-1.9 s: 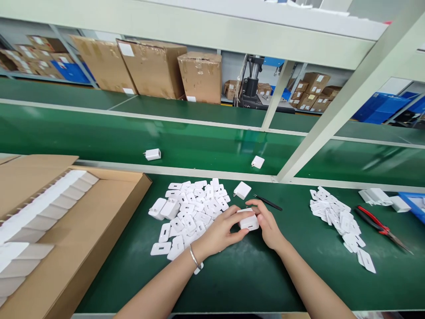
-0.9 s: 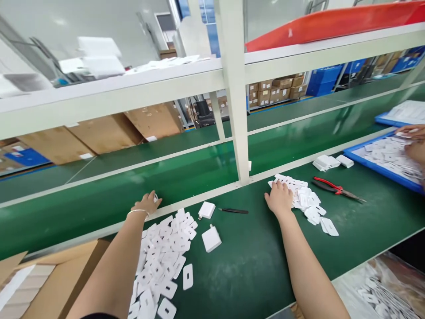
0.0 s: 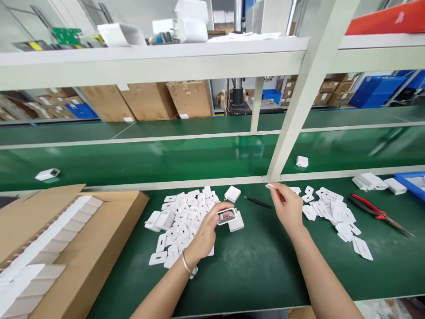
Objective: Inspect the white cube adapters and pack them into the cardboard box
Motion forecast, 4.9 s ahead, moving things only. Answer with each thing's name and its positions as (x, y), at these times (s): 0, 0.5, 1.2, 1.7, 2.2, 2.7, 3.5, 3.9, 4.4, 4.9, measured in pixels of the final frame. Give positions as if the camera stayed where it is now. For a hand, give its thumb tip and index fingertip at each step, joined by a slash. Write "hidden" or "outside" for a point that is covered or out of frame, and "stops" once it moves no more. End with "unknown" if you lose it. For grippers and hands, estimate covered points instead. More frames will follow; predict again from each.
white cube adapter: (226, 215) (225, 218) (221, 221) (222, 219) (226, 220) (225, 221) (228, 221) (228, 219) (233, 216) (235, 217)
white slotted cover plate: (271, 186) (233, 218) (226, 224) (227, 228) (229, 230) (228, 232) (230, 232) (229, 232) hidden hidden
left hand: (218, 212)/(233, 209) (221, 216)/(234, 216) (221, 224)/(231, 214) (223, 225)/(232, 212) (222, 228)/(236, 214) (224, 227)/(235, 216) (227, 232)/(236, 219) (226, 228)/(237, 215) (235, 225)/(232, 212) (230, 224)/(234, 211)
right hand: (272, 187)/(268, 185) (233, 222)/(234, 214) (231, 217)/(225, 213) (231, 223)/(227, 210) (233, 225)/(229, 214) (227, 229)/(228, 216) (227, 233)/(229, 216) (231, 226)/(228, 216) (238, 225)/(233, 209) (238, 221)/(237, 211)

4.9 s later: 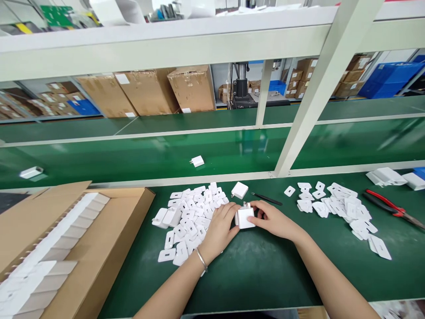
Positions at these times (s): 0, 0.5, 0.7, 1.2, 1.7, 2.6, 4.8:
white cube adapter: (246, 222) (245, 219) (242, 209) (104, 186) (100, 218) (80, 233) hidden
white cube adapter: (246, 215) (242, 210) (238, 201) (94, 182) (93, 215) (70, 232) hidden
white cube adapter: (31, 173) (31, 173) (31, 173) (31, 173) (31, 173) (31, 173) (188, 157)
left hand: (238, 222)/(243, 209) (250, 228)/(243, 197) (246, 217)/(239, 193) (117, 187)/(88, 178) (106, 213)/(95, 214) (86, 232)/(83, 224) (192, 159)/(187, 158)
right hand: (247, 218)/(245, 209) (246, 222)/(242, 204) (242, 212)/(242, 189) (246, 205)/(244, 193) (244, 207)/(241, 199) (244, 210)/(241, 204) (258, 207)/(252, 205)

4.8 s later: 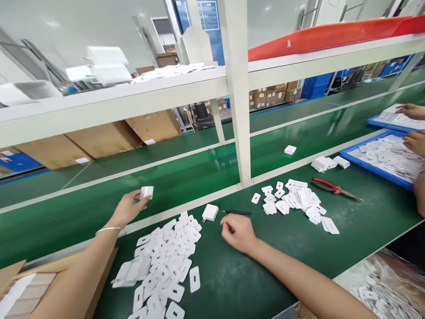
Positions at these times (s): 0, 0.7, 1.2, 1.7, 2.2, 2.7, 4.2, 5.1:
white cube adapter: (147, 192) (177, 282) (175, 271) (186, 268) (191, 264) (194, 265) (189, 253) (197, 244)
white slotted cover plate: hidden hidden hidden hidden (261, 183) (260, 182) (204, 251) (208, 245)
small pile of white cover plates: (296, 198) (296, 198) (293, 202) (288, 203) (264, 215) (255, 215) stops
black tweezers: (237, 213) (230, 197) stops
left hand: (152, 193)/(148, 193) (206, 242)/(212, 230) (201, 248)/(211, 234) (206, 251)/(216, 238) (207, 252)/(217, 238) (209, 252)/(219, 239) (200, 250)/(207, 238) (205, 242)/(213, 231)
right hand: (227, 221)/(221, 222) (238, 197)/(237, 195) (252, 219)/(249, 207) (294, 182)/(295, 179) (267, 195)/(265, 191) (264, 183)/(259, 178) (205, 239)/(200, 232) (213, 231)/(207, 232)

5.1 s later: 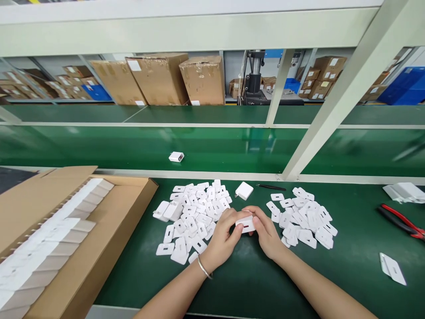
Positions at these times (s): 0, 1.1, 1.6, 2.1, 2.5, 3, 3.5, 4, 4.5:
white cube adapter: (245, 223) (245, 224) (246, 219) (203, 207) (87, 199) (86, 209) hidden hidden hidden
white cube adapter: (244, 191) (244, 191) (244, 191) (244, 191) (244, 191) (244, 191) (244, 191) (247, 189) (244, 204)
white slotted cover plate: hidden hidden hidden hidden hidden (252, 207) (252, 210) (261, 208) (270, 209)
left hand: (244, 223)/(252, 215) (243, 219)/(253, 215) (232, 211)/(241, 199) (204, 203)/(203, 187) (99, 199)/(97, 193) (94, 208)/(90, 203) unknown
right hand: (253, 215)/(243, 212) (248, 213)/(243, 215) (247, 223)/(243, 210) (255, 206)/(259, 189) (241, 217)/(243, 204) (250, 212)/(247, 202) (250, 210)/(247, 206) (258, 205)/(257, 204) (268, 209)/(267, 200)

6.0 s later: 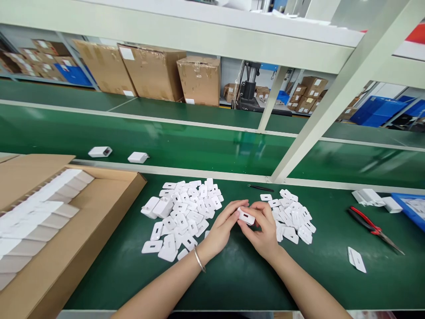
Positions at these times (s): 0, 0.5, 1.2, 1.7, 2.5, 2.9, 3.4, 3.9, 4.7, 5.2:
white cube adapter: (245, 215) (242, 211) (241, 211) (241, 212) (239, 206) (229, 207) (213, 189) (216, 189) (87, 164) (63, 195)
white cube adapter: (100, 152) (100, 152) (100, 152) (100, 152) (100, 152) (100, 152) (201, 159) (232, 187) (242, 195) (242, 195)
left hand: (239, 209)/(248, 201) (237, 211)/(246, 202) (235, 209)/(244, 208) (235, 208)/(245, 210) (234, 206)/(238, 196) (238, 211)/(232, 194) (220, 193)/(211, 180) (222, 197)/(214, 182) (102, 167)/(99, 156) (81, 190)/(73, 187)
right hand: (242, 220)/(241, 208) (249, 210)/(242, 201) (245, 212)/(239, 204) (241, 214)/(239, 206) (244, 212)/(242, 201) (235, 221)/(231, 202) (219, 163)/(217, 152) (236, 185)/(242, 178) (266, 199)/(268, 195) (262, 200)/(264, 195)

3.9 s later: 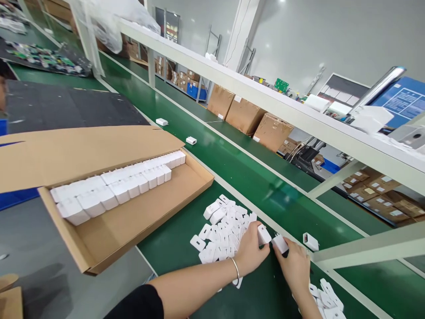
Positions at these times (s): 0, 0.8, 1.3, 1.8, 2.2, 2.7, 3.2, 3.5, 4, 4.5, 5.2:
white cube adapter: (264, 235) (201, 164) (171, 171) hidden hidden hidden hidden hidden hidden hidden hidden
white cube adapter: (281, 244) (279, 256) (279, 256) (279, 256) (283, 258) (275, 256) (270, 269) (272, 275) (278, 281) stops
white slotted cover plate: hidden hidden hidden (292, 270) (296, 273) (291, 277) (288, 272) (275, 275) (278, 289) stops
left hand: (265, 246)/(264, 226) (205, 170)/(206, 162) (179, 173)/(176, 168) (248, 223)/(251, 215) (282, 269)/(286, 256) (272, 249)/(279, 250) (268, 255)/(273, 265) (272, 264)/(277, 271) (278, 283)/(285, 277) (276, 283)/(286, 282) (278, 285)/(287, 284)
right hand: (276, 242)/(282, 237) (302, 281)/(302, 277) (297, 278)/(296, 272) (293, 274)/(295, 265) (301, 280)/(299, 275) (296, 283)/(294, 275) (290, 280)/(290, 267) (279, 285)/(277, 264) (288, 287)/(279, 266) (291, 290)/(280, 270) (286, 284)/(276, 272)

